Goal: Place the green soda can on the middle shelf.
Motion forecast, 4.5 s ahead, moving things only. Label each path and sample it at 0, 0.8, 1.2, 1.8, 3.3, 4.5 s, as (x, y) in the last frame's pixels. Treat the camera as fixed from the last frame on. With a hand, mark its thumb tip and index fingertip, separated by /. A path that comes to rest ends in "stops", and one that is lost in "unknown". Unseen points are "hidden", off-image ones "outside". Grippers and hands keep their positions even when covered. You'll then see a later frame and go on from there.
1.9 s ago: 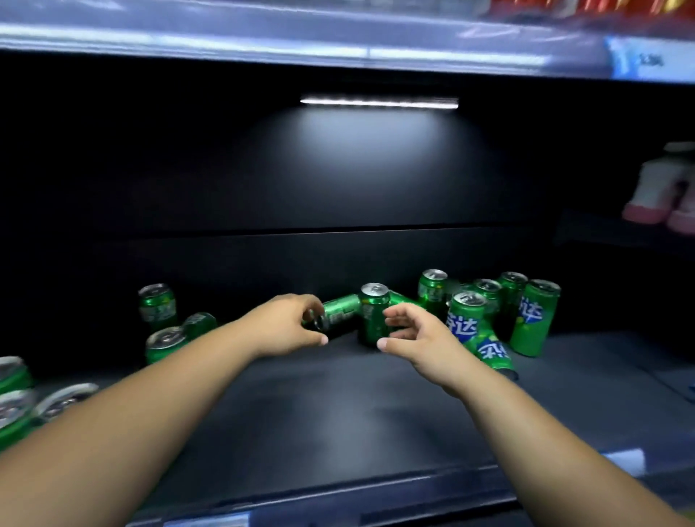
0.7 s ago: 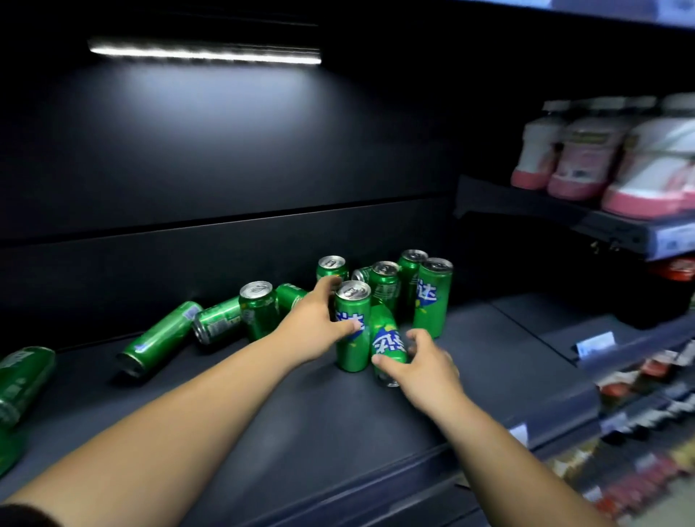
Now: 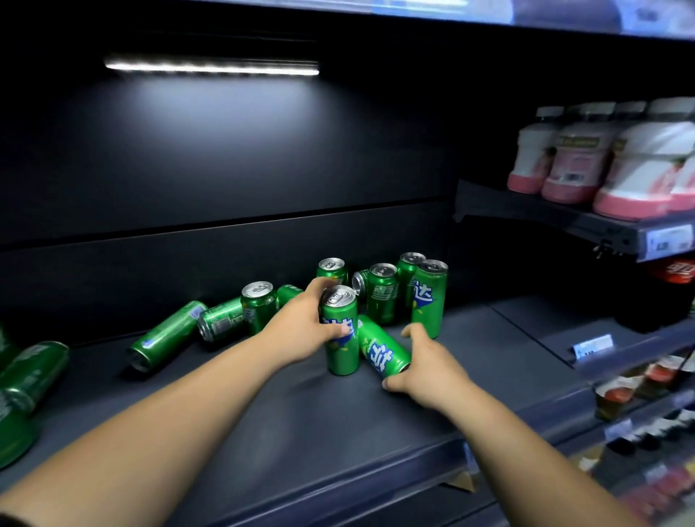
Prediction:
tall green Fanta can: (340, 330) (275, 355) (20, 420) outside outside outside
tall green Fanta can: (381, 348) (324, 358) (116, 397) outside outside outside
left hand: (349, 329)/(339, 286) (268, 351)/(275, 310) outside/(21, 357) outside outside (118, 427)/(130, 370)
right hand: (382, 383)/(404, 340) (320, 345)/(319, 290) (101, 377)/(101, 305) outside outside (163, 408)/(177, 359)

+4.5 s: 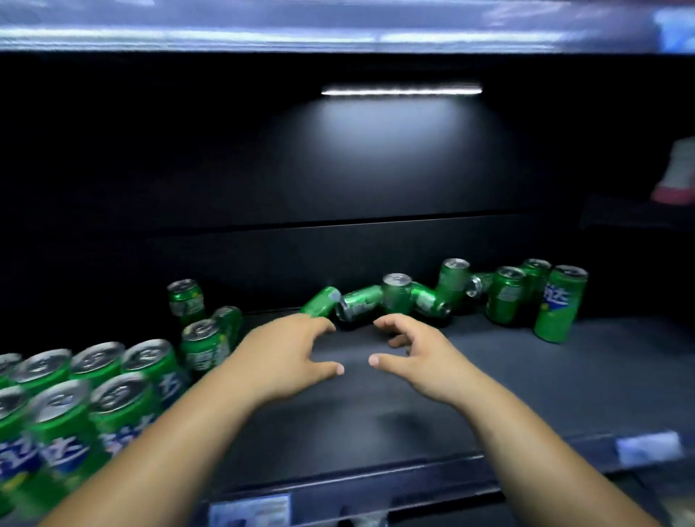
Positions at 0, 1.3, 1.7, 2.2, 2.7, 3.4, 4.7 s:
tall green Fanta can: (560, 303) (537, 308) (449, 322) (404, 320) (402, 323) (411, 345) (277, 392)
tall green Fanta can: (320, 304) (320, 304) (320, 304) (321, 308) (335, 323) (385, 347) (207, 393)
left hand: (346, 368)/(336, 328) (479, 332)/(461, 308) (379, 345)/(360, 320) (322, 334)/(302, 308) (348, 310)/(332, 281) (390, 357)/(382, 305) (218, 391)/(218, 338)
right hand: (369, 360)/(371, 324) (537, 307)/(539, 280) (456, 321)/(446, 287) (405, 319)/(403, 284) (402, 322)/(400, 287) (419, 353)/(403, 308) (267, 403)/(275, 354)

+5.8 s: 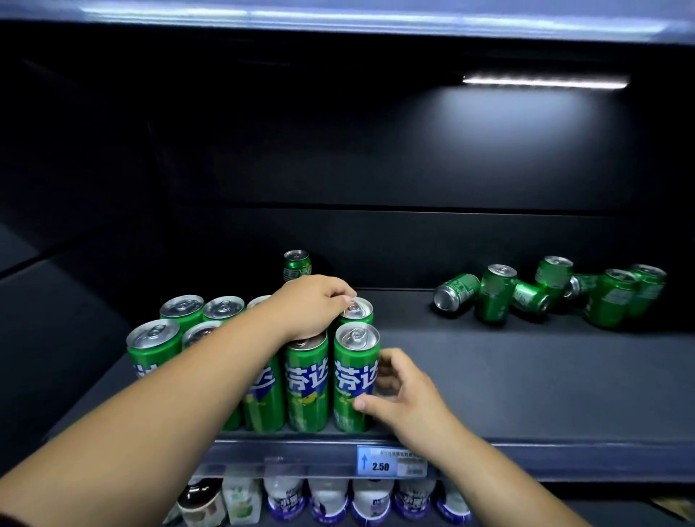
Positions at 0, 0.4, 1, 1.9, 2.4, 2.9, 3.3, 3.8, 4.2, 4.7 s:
tall green Fanta can: (356, 317) (356, 315) (347, 330) stops
green Sprite can: (296, 266) (296, 266) (296, 266) (296, 266) (300, 266) (307, 269) (365, 258) (494, 369) (513, 388) (503, 387)
green Sprite can: (340, 309) (340, 309) (340, 309) (340, 309) (329, 295) (351, 288) (421, 288) (551, 379) (567, 388) (563, 386)
left hand: (350, 296)/(356, 299) (343, 298)/(354, 301) (332, 286)/(341, 278) (307, 276)/(309, 257) (296, 277)/(301, 246) (304, 276)/(315, 249) (366, 259)/(380, 221) (500, 372)/(510, 320) (540, 410)/(520, 337) (549, 429)/(517, 354)
right hand: (353, 404)/(364, 363) (351, 412)/(361, 332) (370, 377)/(370, 328) (353, 316)/(340, 281) (329, 303)/(327, 268) (349, 295)/(358, 257) (421, 289)/(427, 245) (564, 386)/(553, 326) (584, 405)/(573, 346) (559, 427)/(596, 343)

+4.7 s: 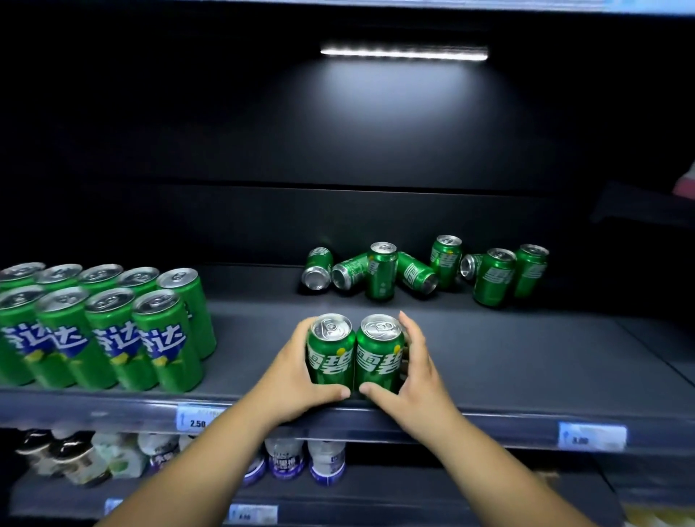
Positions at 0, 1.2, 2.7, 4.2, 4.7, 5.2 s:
green Sprite can: (317, 268) (317, 268) (332, 289) (334, 304) stops
green Sprite can: (381, 271) (381, 271) (382, 295) (374, 306) stops
left hand: (350, 394)/(334, 324) (317, 285)/(302, 270) (350, 308)/(318, 272) (346, 300)/(347, 299) (345, 297)/(350, 291) (346, 279)/(349, 266)
right hand: (359, 391)/(395, 314) (376, 291)/(391, 262) (376, 301)/(385, 260) (382, 309)/(367, 291) (377, 305)/(366, 288) (404, 297)/(409, 269)

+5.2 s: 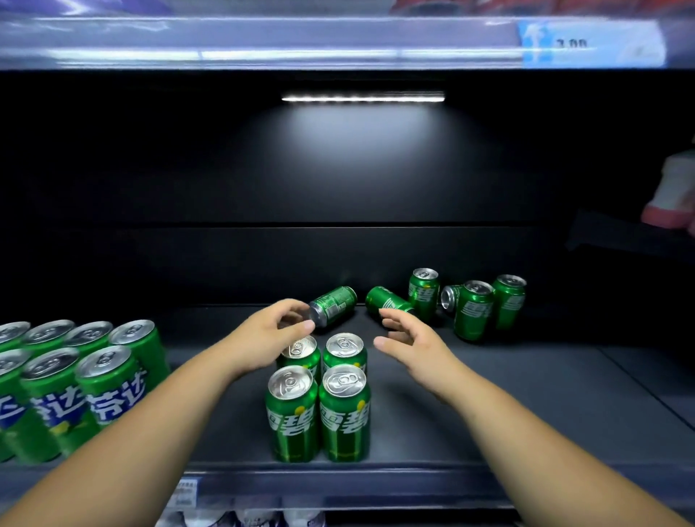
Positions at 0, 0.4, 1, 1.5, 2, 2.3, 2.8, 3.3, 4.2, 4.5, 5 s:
green Sprite can: (332, 305) (332, 305) (334, 299) (333, 293) (323, 310) (327, 312) (357, 329) (395, 354) (396, 376) (400, 407) (393, 407)
green Sprite can: (389, 303) (389, 303) (390, 307) (384, 302) (376, 314) (376, 319) (403, 336) (437, 358) (439, 382) (448, 404) (447, 406)
left hand: (311, 325)/(315, 311) (317, 303)/(320, 299) (343, 308)/(332, 289) (343, 298)/(329, 289) (320, 314)/(318, 290) (332, 313)/(328, 291) (359, 325)/(365, 303) (393, 345)/(402, 321) (402, 370)/(406, 341) (410, 404)/(418, 367) (405, 412)/(409, 357)
right hand: (374, 341)/(378, 310) (384, 330)/(397, 305) (388, 326)/(410, 305) (384, 310)/(398, 289) (373, 303)/(379, 284) (373, 308)/(376, 288) (403, 323)/(406, 295) (445, 350)/(439, 320) (448, 376)/(442, 350) (467, 401)/(460, 376) (467, 420)/(451, 360)

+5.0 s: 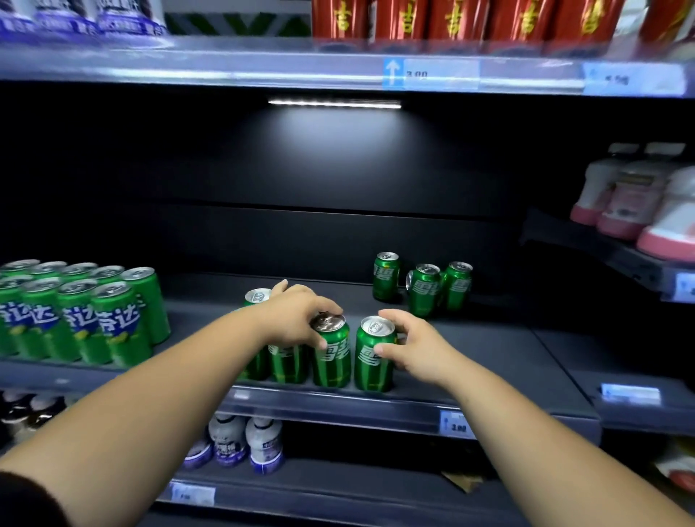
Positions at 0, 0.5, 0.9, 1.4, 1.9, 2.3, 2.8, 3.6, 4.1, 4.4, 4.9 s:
green Sprite can: (386, 276) (386, 276) (386, 276) (386, 276) (386, 276) (386, 276) (385, 276) (367, 293) (340, 314) stops
green Sprite can: (425, 289) (425, 289) (425, 289) (425, 289) (425, 289) (425, 289) (424, 288) (406, 295) (374, 313) stops
left hand: (328, 345)/(341, 308) (322, 350)/(345, 315) (326, 351)/(343, 318) (338, 320)/(353, 295) (379, 290)/(387, 271) (389, 275)/(396, 263) (385, 262)/(394, 234) (361, 280)/(378, 267) (336, 304)/(353, 286) (334, 312)/(351, 295) (337, 308)/(351, 299)
right hand: (369, 351)/(372, 312) (370, 361)/(366, 318) (363, 362)/(364, 320) (379, 323)/(386, 300) (418, 299)/(423, 278) (430, 284)/(433, 263) (422, 285)/(433, 251) (403, 292)/(408, 262) (378, 315)/(372, 285) (373, 308)/(366, 290) (375, 312)/(366, 297)

